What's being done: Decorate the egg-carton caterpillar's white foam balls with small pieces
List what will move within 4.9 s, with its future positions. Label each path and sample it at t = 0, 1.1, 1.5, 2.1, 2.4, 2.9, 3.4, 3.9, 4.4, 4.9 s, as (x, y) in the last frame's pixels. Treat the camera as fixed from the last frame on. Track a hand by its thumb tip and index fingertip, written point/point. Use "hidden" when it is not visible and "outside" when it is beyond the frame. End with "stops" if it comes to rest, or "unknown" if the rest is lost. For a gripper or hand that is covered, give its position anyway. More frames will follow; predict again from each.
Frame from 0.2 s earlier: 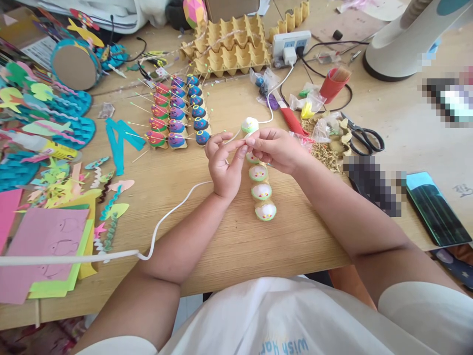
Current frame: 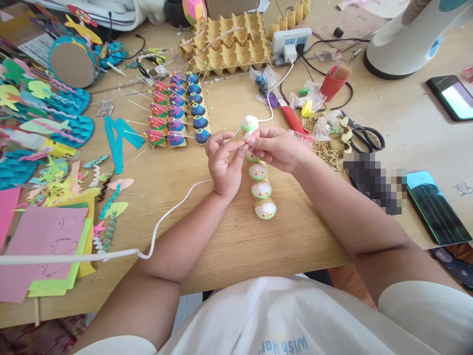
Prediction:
left hand: (245, 147)/(244, 143) (228, 134)/(231, 142) (242, 139)/(241, 137) (243, 141)/(243, 141) (236, 138)/(236, 139) (237, 137)/(240, 139) (238, 136)/(247, 140) (242, 138)/(250, 146) (234, 134)/(239, 151) (243, 136)/(242, 137)
right hand: (241, 136)/(250, 145) (259, 124)/(267, 131) (246, 125)/(256, 132) (238, 134)/(249, 144) (269, 97)/(276, 119) (321, 145)/(326, 147) (253, 146)/(250, 136) (253, 139)/(256, 146) (257, 133)/(262, 139) (269, 120)/(270, 141)

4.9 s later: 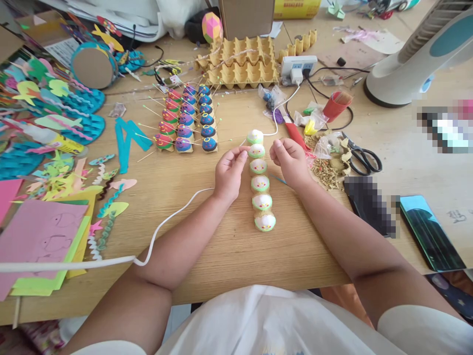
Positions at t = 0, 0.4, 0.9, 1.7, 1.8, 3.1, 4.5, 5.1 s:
egg-carton caterpillar with white foam balls: (259, 180) (259, 180) (259, 180) (259, 180) (259, 180) (259, 180) (262, 187) (261, 192)
toothpick with green bead tip: (242, 144) (242, 145) (242, 144) (243, 144) (243, 144) (242, 143) (237, 144) (231, 144)
left hand: (249, 149)/(248, 149) (248, 150)/(245, 154) (250, 150)/(249, 151) (245, 149)/(246, 155) (245, 149)/(246, 155) (240, 143)/(244, 158) stops
right hand: (275, 138)/(273, 155) (270, 143)/(268, 152) (267, 146)/(271, 152) (270, 140)/(268, 150) (271, 139)/(268, 150) (273, 132)/(271, 154) (270, 134)/(273, 147) (262, 140)/(268, 150)

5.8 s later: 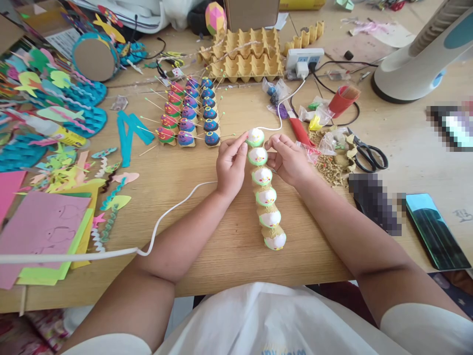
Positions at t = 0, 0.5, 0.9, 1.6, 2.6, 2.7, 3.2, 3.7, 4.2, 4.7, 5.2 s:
left hand: (246, 145)/(248, 133) (245, 143)/(246, 139) (248, 146)/(246, 141) (246, 143)/(238, 143) (245, 144)/(235, 140) (245, 144)/(235, 140) (238, 139)/(237, 141) (242, 138)/(245, 143) (243, 140)/(250, 140) stops

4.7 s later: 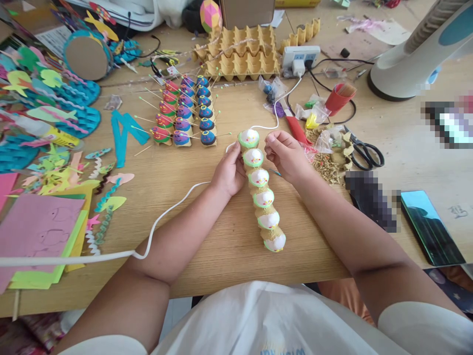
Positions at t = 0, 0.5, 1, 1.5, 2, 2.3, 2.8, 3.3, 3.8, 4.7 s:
left hand: (239, 139)/(247, 138) (240, 138)/(248, 138) (240, 139)/(247, 136) (241, 139)/(248, 137) (242, 140)/(249, 139) (243, 139)/(250, 135) (245, 141)/(255, 138) (245, 143)/(256, 136) (246, 144)/(257, 136) (247, 146)/(256, 137)
right hand: (266, 132)/(269, 142) (268, 132)/(265, 141) (264, 134)/(262, 135) (263, 134)/(267, 133) (263, 134)/(268, 138) (260, 136)/(266, 140) (260, 138)/(265, 132) (263, 140)/(264, 131) (261, 139)/(264, 133) (263, 141)/(271, 130)

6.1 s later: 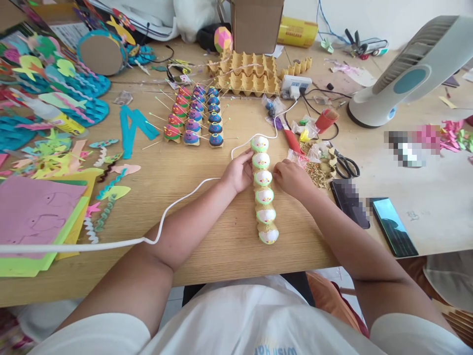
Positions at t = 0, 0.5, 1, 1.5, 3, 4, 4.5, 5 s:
thin blue craft tool: hidden (303, 148) (295, 132) (282, 139) stops
right hand: (275, 173)/(275, 174) (293, 133)/(293, 131) (281, 132)/(281, 134) (277, 138)/(272, 143) (272, 138)/(275, 143) stops

